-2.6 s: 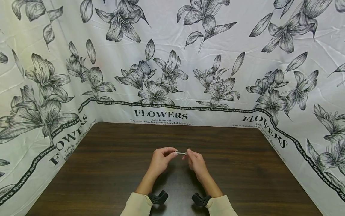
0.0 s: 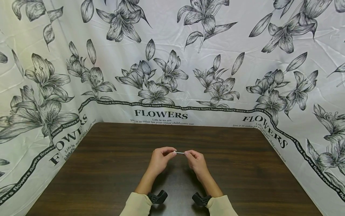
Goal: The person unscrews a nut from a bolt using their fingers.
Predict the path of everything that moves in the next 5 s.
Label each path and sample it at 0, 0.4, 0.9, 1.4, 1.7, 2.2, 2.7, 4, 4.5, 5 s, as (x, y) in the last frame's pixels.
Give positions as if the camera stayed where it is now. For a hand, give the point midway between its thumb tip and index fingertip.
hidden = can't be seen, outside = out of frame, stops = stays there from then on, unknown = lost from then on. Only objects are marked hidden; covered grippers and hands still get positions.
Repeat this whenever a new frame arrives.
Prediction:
silver metal bolt: (180, 153) (180, 153) (180, 152) (179, 152) (181, 153) (182, 154) (181, 154) (179, 152) (176, 155) (173, 158)
left hand: (173, 153) (172, 153) (172, 153) (172, 153) (173, 153) (174, 154) (173, 154) (171, 153) (169, 155) (166, 158)

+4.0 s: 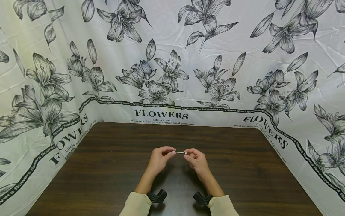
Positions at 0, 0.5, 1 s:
silver metal bolt: (180, 152) (176, 155) (174, 157)
left hand: (172, 153) (169, 155) (167, 157)

